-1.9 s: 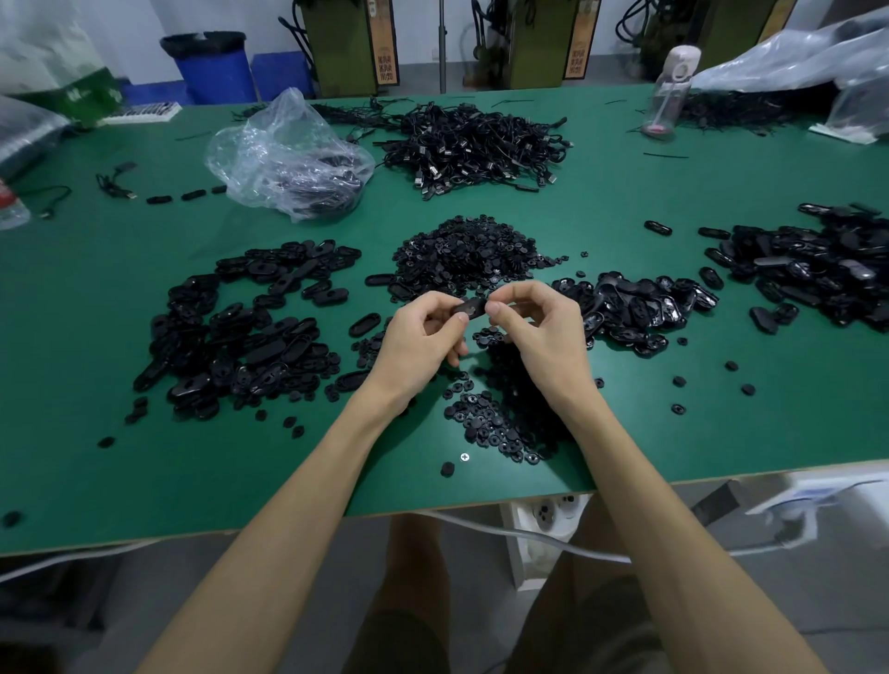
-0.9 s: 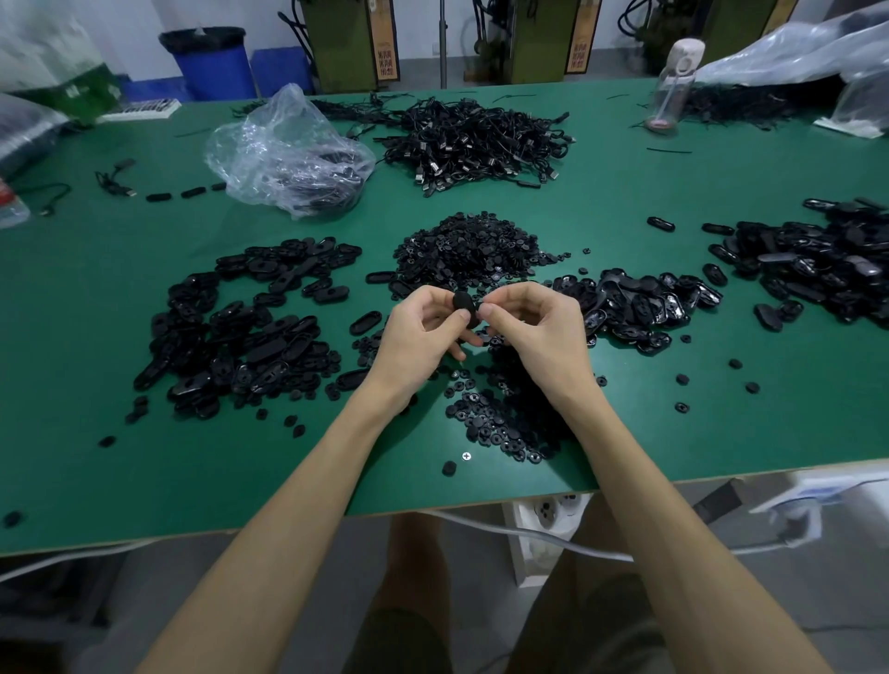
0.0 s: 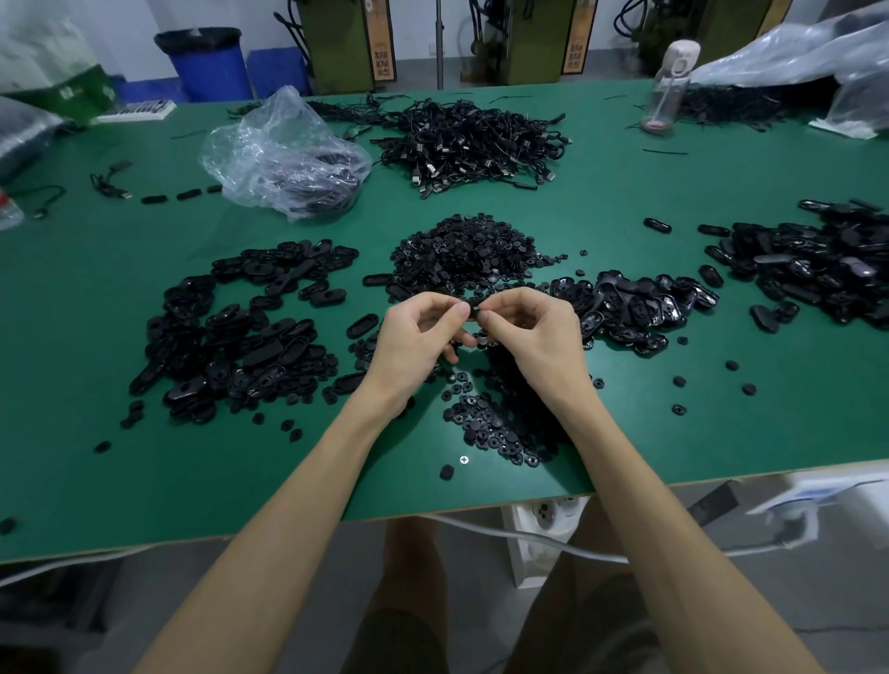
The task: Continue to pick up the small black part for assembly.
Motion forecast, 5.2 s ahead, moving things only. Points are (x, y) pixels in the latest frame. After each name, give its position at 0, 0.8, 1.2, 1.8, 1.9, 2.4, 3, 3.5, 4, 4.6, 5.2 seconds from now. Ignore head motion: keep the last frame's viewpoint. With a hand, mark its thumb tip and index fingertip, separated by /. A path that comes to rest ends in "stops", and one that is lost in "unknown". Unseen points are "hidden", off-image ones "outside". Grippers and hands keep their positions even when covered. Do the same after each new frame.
left hand: (465, 310)/(467, 312) (464, 321)/(470, 321) (468, 312)/(470, 322) (468, 316)/(468, 324) (471, 317)/(470, 322) (465, 319)/(467, 321) (469, 323)/(467, 324) (465, 325)/(467, 323) stops

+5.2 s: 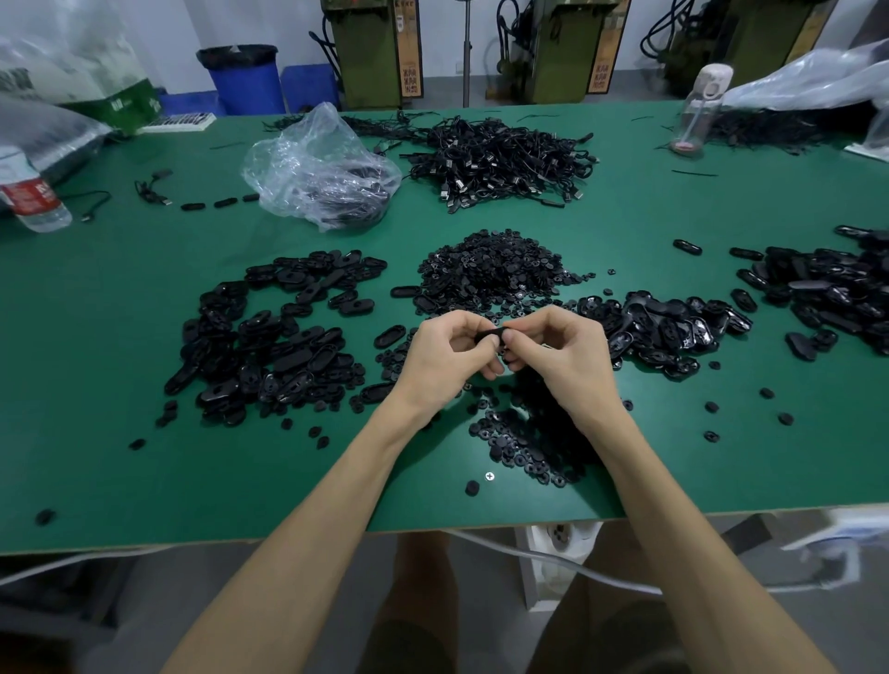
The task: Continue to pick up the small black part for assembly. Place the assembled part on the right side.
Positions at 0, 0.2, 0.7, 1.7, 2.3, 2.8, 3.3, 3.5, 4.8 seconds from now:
black oval plastic shell: (490, 335) (494, 332) (502, 330) (582, 276) (631, 307) hidden hidden hidden hidden
black oval plastic shell: hidden hidden hidden hidden hidden (417, 289) (470, 319) (478, 326) (471, 316)
small black round button: hidden hidden hidden hidden hidden hidden (506, 355) (496, 330) (488, 313)
left hand: (491, 342)/(492, 339) (493, 340)/(495, 337) (492, 329)/(494, 326) (393, 300)/(413, 294) (355, 303)/(349, 295) (414, 292)/(415, 275) (473, 315)/(473, 309) (475, 328)/(482, 309) (468, 331)/(480, 302)
right hand: (508, 336)/(508, 333) (510, 334)/(511, 332) (513, 330)/(512, 327) (587, 294)/(576, 286) (634, 311)/(627, 304) (535, 361)/(543, 332) (510, 353)/(514, 350) (505, 333)/(497, 327) (496, 314)/(491, 310)

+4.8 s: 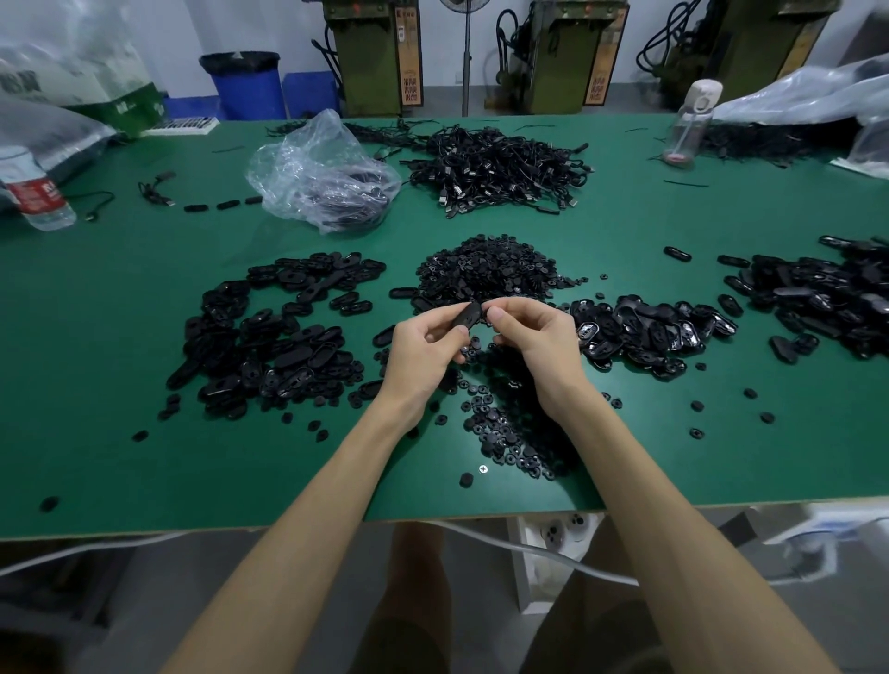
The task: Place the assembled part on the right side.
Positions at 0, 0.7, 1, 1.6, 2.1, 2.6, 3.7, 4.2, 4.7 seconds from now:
small black round button: (483, 313) (490, 294) (482, 311) hidden hidden hidden hidden hidden hidden
left hand: (464, 331)/(476, 303) (461, 318)/(464, 317) (463, 318)/(467, 320) (458, 318)/(465, 302) (468, 327)/(466, 313) (470, 329)/(467, 315) (456, 317)/(457, 315) (469, 326)/(471, 326) (468, 329)/(471, 328)
right hand: (491, 314)/(486, 310) (496, 303)/(492, 294) (484, 320)/(481, 311) (480, 323)/(479, 321) (484, 323)/(483, 323) (487, 323)/(485, 322) (474, 330)/(467, 307) (488, 325)/(479, 324) (482, 330)/(472, 327)

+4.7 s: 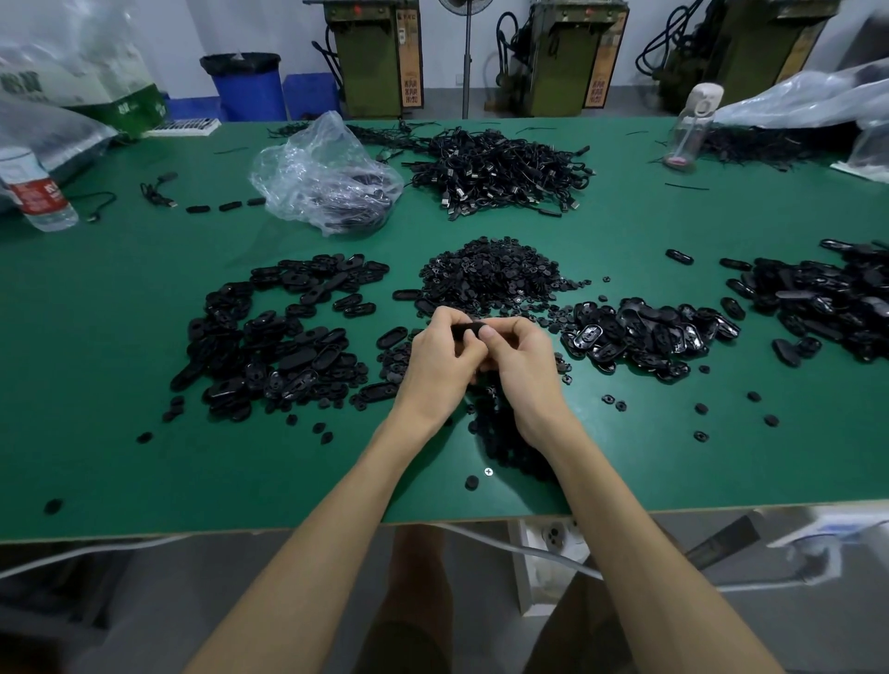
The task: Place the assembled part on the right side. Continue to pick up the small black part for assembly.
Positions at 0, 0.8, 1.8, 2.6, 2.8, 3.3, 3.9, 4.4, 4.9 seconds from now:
black oval plastic shell: (468, 329) (466, 333) (515, 291) (568, 314) (582, 320) (616, 335) stops
black oval plastic shell: hidden hidden hidden (370, 298) (376, 295) (464, 315) (475, 337) stops
small black round button: hidden hidden hidden hidden hidden (487, 356) (504, 329) stops
left hand: (473, 331)/(476, 330) (472, 338)/(478, 335) (420, 298)/(437, 287) (354, 295)/(354, 291) (361, 293)/(361, 288) (462, 328)/(468, 318) (468, 337)/(481, 326) (473, 347)/(488, 324) (479, 344)/(487, 319)
right hand: (486, 332)/(477, 329) (487, 334)/(479, 327) (526, 304)/(520, 300) (615, 325)/(623, 306) (540, 330)/(548, 308) (488, 354)/(495, 354) (509, 329)/(506, 329) stops

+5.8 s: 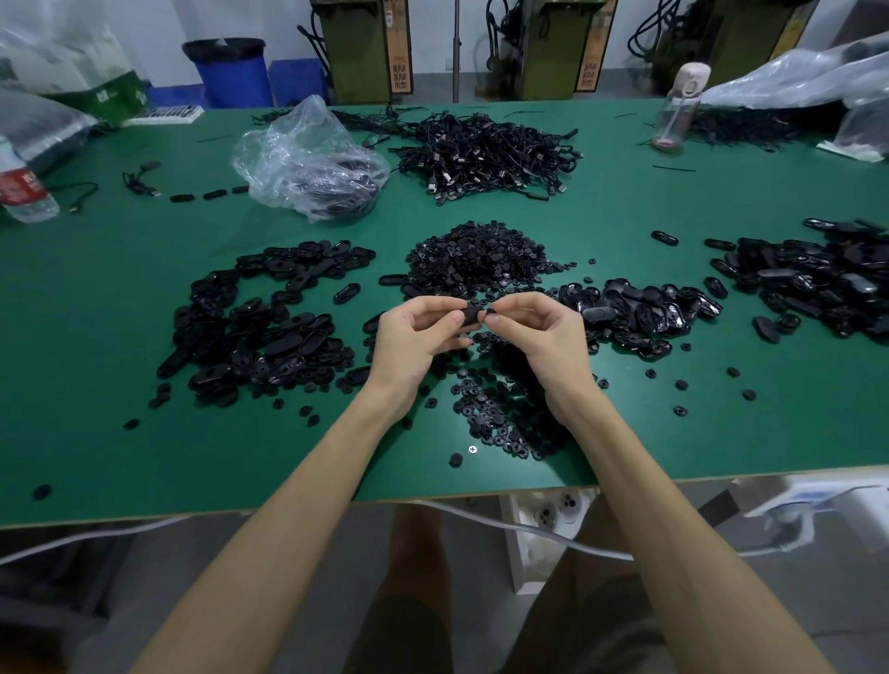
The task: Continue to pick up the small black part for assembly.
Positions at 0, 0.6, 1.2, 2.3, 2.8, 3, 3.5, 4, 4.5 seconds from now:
black oval plastic shell: (469, 315) (451, 310) (485, 356) (447, 307) (475, 320) (484, 325) stops
left hand: (459, 316)/(461, 310) (452, 315)/(466, 306) (531, 366)/(505, 362) (456, 312)/(460, 300) (464, 323)/(472, 305) (472, 330)/(479, 312) (478, 334)/(481, 317) stops
right hand: (485, 321)/(492, 308) (551, 271)/(548, 265) (526, 259)/(523, 255) (485, 400)/(485, 398) (494, 333)/(490, 325) (496, 331)/(497, 322) (498, 329)/(495, 325) (491, 329)/(500, 326) (484, 330)/(499, 333)

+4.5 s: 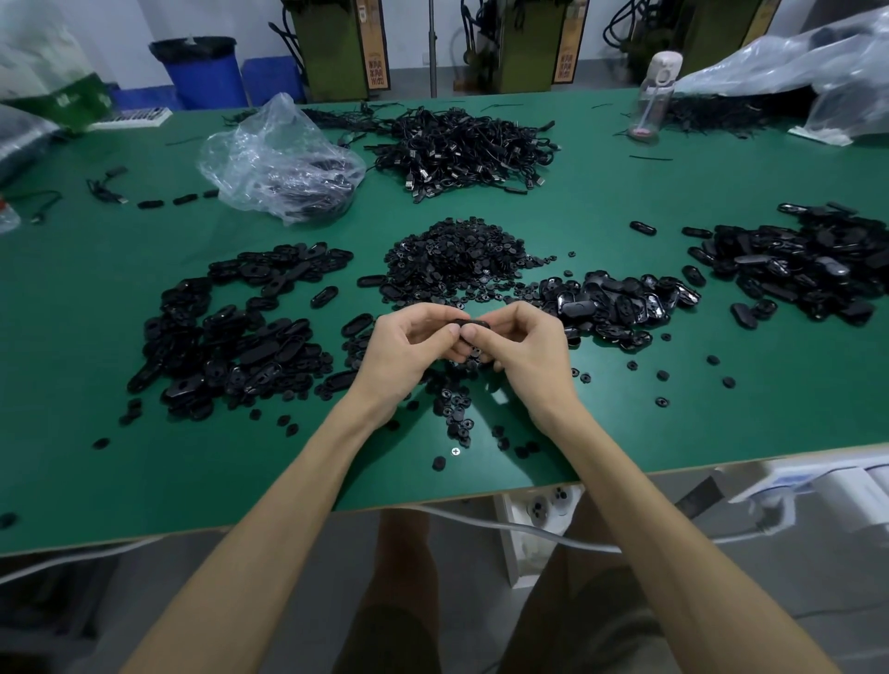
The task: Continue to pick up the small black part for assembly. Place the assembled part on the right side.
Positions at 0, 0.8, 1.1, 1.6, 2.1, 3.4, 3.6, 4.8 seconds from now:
black oval plastic shell: (465, 325) (451, 331) (446, 331) (454, 327) (491, 296) (603, 300) stops
left hand: (455, 331)/(464, 322) (451, 339)/(456, 325) (447, 339)/(454, 326) (453, 332)/(455, 320) (427, 305)/(433, 300) (323, 296)/(330, 287) (388, 309)/(406, 292) (233, 288)/(244, 279)
right hand: (463, 330)/(479, 331) (466, 339)/(462, 332) (465, 340)/(461, 331) (473, 333)/(469, 326) (503, 316)/(503, 289) (471, 329)/(480, 301) (455, 341)/(460, 325) (482, 332)/(467, 318)

